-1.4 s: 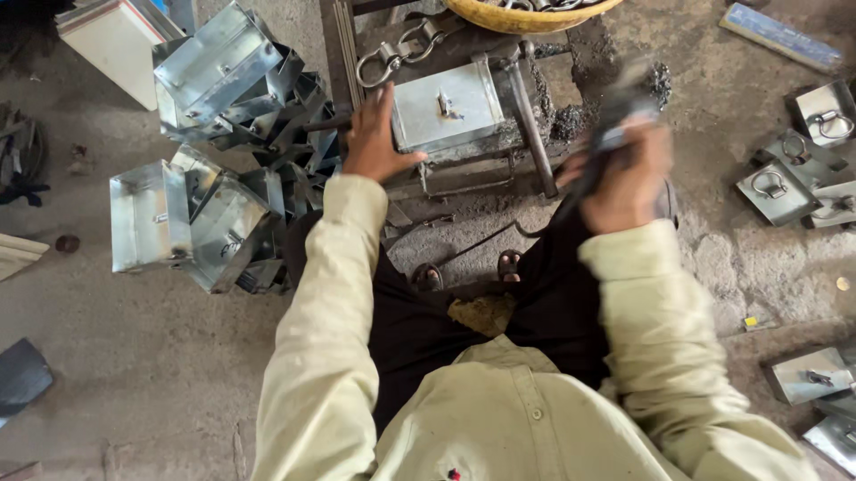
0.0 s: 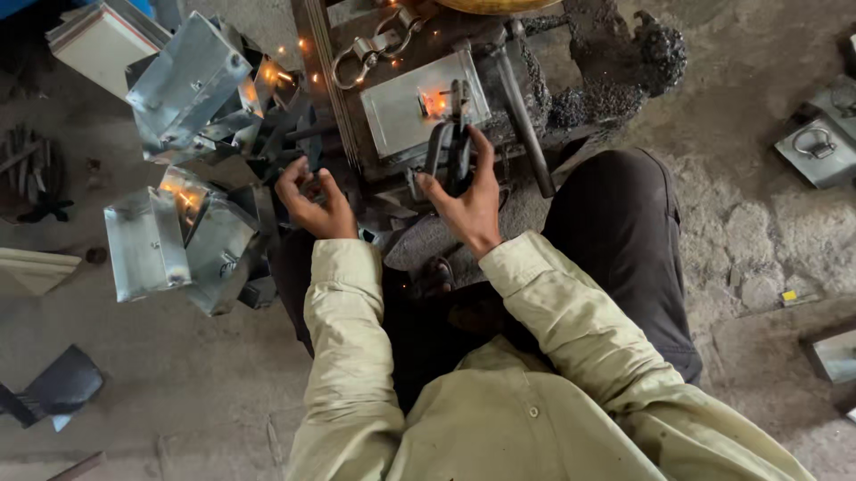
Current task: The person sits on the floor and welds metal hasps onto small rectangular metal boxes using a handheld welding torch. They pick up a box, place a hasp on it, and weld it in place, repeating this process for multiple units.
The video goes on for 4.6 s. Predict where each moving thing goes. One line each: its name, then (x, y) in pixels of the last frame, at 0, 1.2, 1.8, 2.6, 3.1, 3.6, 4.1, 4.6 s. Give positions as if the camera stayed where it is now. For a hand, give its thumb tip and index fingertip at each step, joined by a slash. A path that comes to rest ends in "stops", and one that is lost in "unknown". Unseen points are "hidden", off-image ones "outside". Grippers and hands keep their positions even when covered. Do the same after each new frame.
black welding electrode holder: (451, 144) (438, 157) (437, 161) (428, 165) (434, 153) (436, 153) (439, 153) (442, 149)
left hand: (321, 169)/(304, 161) (322, 178)/(311, 175) (319, 170)/(310, 173) (306, 179)/(303, 176) stops
right hand: (421, 177)/(473, 125) (410, 193)/(455, 135) (410, 192)/(454, 139) (452, 192)/(436, 167) (456, 183)/(444, 153) (459, 183)/(449, 153) stops

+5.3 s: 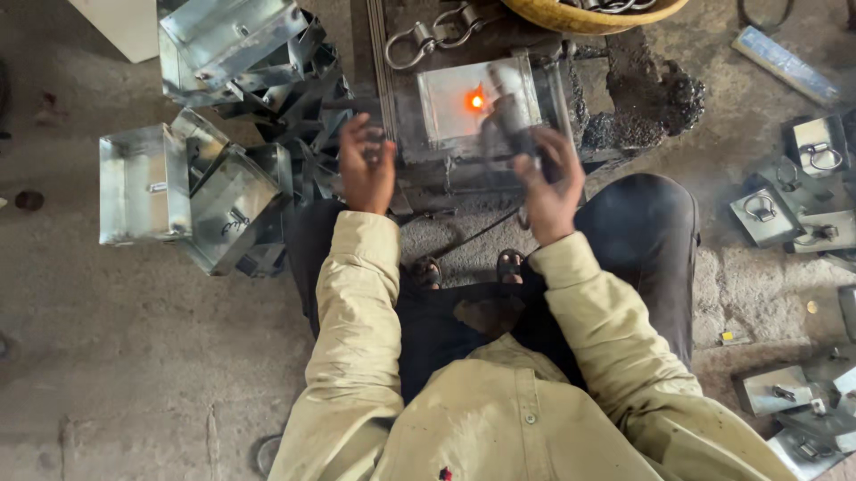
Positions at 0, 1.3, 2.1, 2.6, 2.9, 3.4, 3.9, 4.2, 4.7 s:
black welding electrode holder: (515, 120) (747, 228) (635, 135) (646, 141) (662, 149) (678, 132) (652, 141) (665, 158) (607, 181)
rectangular metal box: (476, 102) outside hidden hidden hidden hidden hidden hidden hidden
thin welding rod: hidden hidden (385, 49) (376, 115) (422, 265) (523, 285) (572, 162) (481, 131) (489, 137)
left hand: (393, 141)/(362, 117) (684, 140)/(681, 134) (385, 121)/(375, 125) (366, 173)/(352, 178) (370, 252)/(349, 255) (530, 272)/(542, 271) (597, 135)/(609, 115) (528, 132)/(535, 118) (533, 140)/(535, 125)
right hand: (523, 159)/(535, 128) (823, 322)/(801, 228) (634, 162)/(626, 119) (622, 170)/(631, 129) (645, 162)/(643, 147) (667, 154)/(697, 136) (649, 169)/(673, 155) (639, 187)/(665, 158) (609, 203)/(598, 182)

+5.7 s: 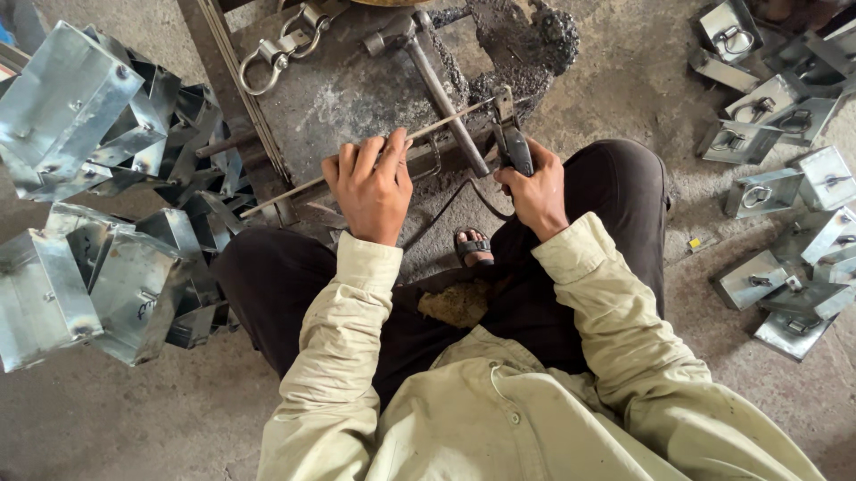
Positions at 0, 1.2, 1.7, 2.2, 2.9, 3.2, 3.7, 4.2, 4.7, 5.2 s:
black welding electrode holder: (511, 140) (510, 177) (665, 193) (661, 207) stops
rectangular metal box: (43, 299) (43, 299) (44, 293) (162, 200) (401, 145) (444, 157) (456, 152) (417, 159) (417, 159) (404, 151)
thin welding rod: (368, 158) (437, 47) (691, 148) (693, 137) (699, 113) stops
metal hasp with ring: hidden hidden hidden hidden hidden hidden outside (405, 44) (421, 194) (430, 172)
left hand: (404, 145)/(402, 131) (280, 132)/(228, 119) (92, 270)/(67, 281) (102, 228)/(122, 205) (448, 146)/(431, 131) (447, 29)/(438, 15) outside (390, 38)/(389, 31) (418, 175)/(403, 166) (408, 174)/(403, 157)
right hand: (501, 173)/(504, 142) (499, 189)/(491, 178) (678, 192)/(645, 212) (623, 118)/(607, 122) (468, 139)/(471, 138) (452, 170)/(450, 148) (454, 144)/(455, 123) (467, 127)/(466, 108) (454, 159)/(454, 160) (441, 179)/(439, 166)

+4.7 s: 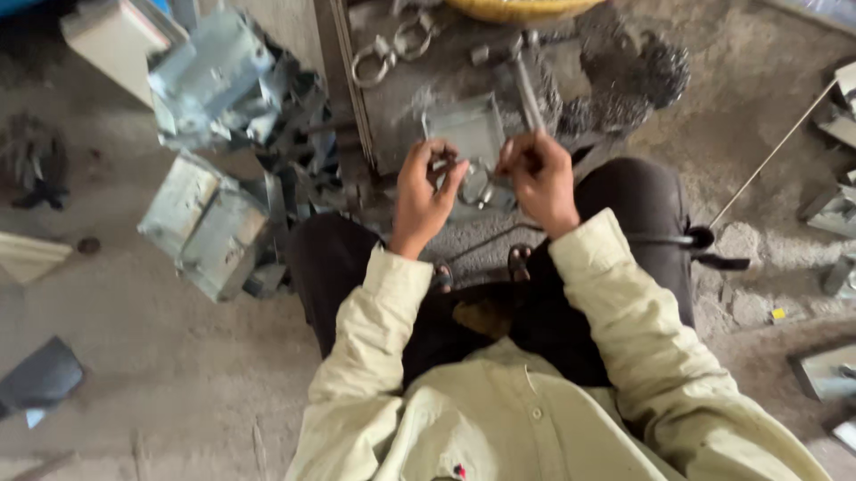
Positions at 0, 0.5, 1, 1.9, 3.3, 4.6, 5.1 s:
rectangular metal box: (464, 140) (457, 136) (469, 152) (466, 148) (463, 149) (443, 67) (437, 62)
metal hasp with ring: (465, 182) (480, 164) (453, 138) (474, 157) (479, 146) (467, 93) (471, 76)
steel hammer: (527, 99) (527, 99) (527, 99) (534, 95) (574, 161) (549, 156) (538, 128)
left hand: (467, 162)/(454, 152) (458, 164)/(456, 146) (457, 136)/(450, 130) (508, 205)/(488, 182) (487, 206)/(490, 175) (445, 14)/(439, 57) outside/(435, 52)
right hand: (505, 155)/(505, 155) (488, 171)/(488, 158) (482, 182)/(490, 151) (540, 129)/(558, 122) (567, 223)/(568, 202) (538, 181)/(540, 181) (520, 175)/(539, 141)

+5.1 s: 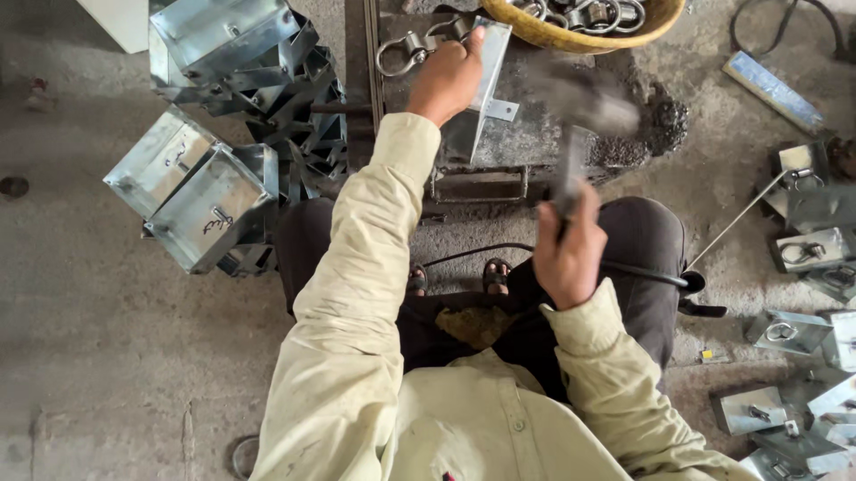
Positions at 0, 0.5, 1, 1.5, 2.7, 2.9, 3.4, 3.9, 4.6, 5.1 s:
black welding electrode holder: (693, 290) (693, 290) (693, 290) (693, 290) (786, 271) (788, 253) (721, 296) (750, 294) (697, 283) (709, 289)
rectangular metal box: (475, 91) (476, 101) (468, 100) (463, 120) stops
thin welding rod: (736, 219) (736, 219) (736, 219) (736, 219) outside (816, 208) (694, 185) (732, 173) (687, 181) (700, 188)
metal hasp with ring: (499, 110) (496, 123) (489, 120) (460, 114) (459, 106) stops
steel hammer: (570, 167) (534, 163) (553, 145) stops
left hand: (478, 32)/(468, 81) (476, 37)/(470, 90) (461, 43)/(459, 84) (458, 176)/(459, 198) (464, 98)/(460, 97) (463, 98)/(459, 96) (461, 103)/(457, 99) (453, 96)/(446, 92) (424, 83)/(426, 70) (411, 66)/(406, 64)
right hand: (548, 207)/(570, 179) (542, 199)/(551, 178) (554, 177)/(547, 168) (542, 162)/(549, 152) (835, 284)/(799, 259) (812, 249)/(808, 239) (674, 285)/(764, 283) (701, 280)/(786, 294) (646, 279)/(731, 271) (665, 283)/(733, 276)

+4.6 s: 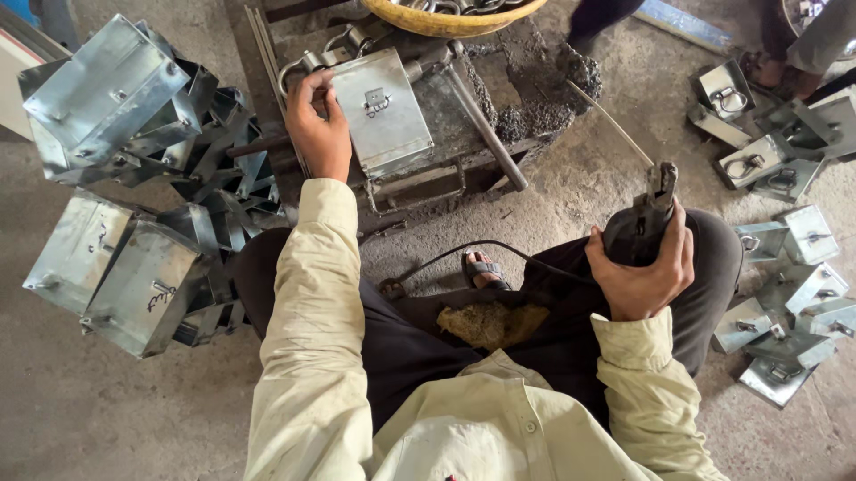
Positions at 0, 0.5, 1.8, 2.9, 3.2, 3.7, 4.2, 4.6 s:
black welding electrode holder: (645, 220) (659, 223) (686, 228) (597, 218) (580, 225) (582, 233) stops
thin welding rod: (611, 123) (627, 126) (647, 127) (510, 103) (497, 122) (496, 136) stops
left hand: (332, 91)/(329, 77) (312, 77)/(307, 76) (299, 76)/(297, 68) (338, 106)/(334, 99) (361, 108)/(349, 93) (362, 103)/(356, 99) stops
right hand: (598, 229)/(672, 201) (617, 227)/(677, 204) (631, 231)/(690, 207) (556, 237)/(604, 193) (533, 247)/(585, 201) (537, 253)/(584, 211) stops

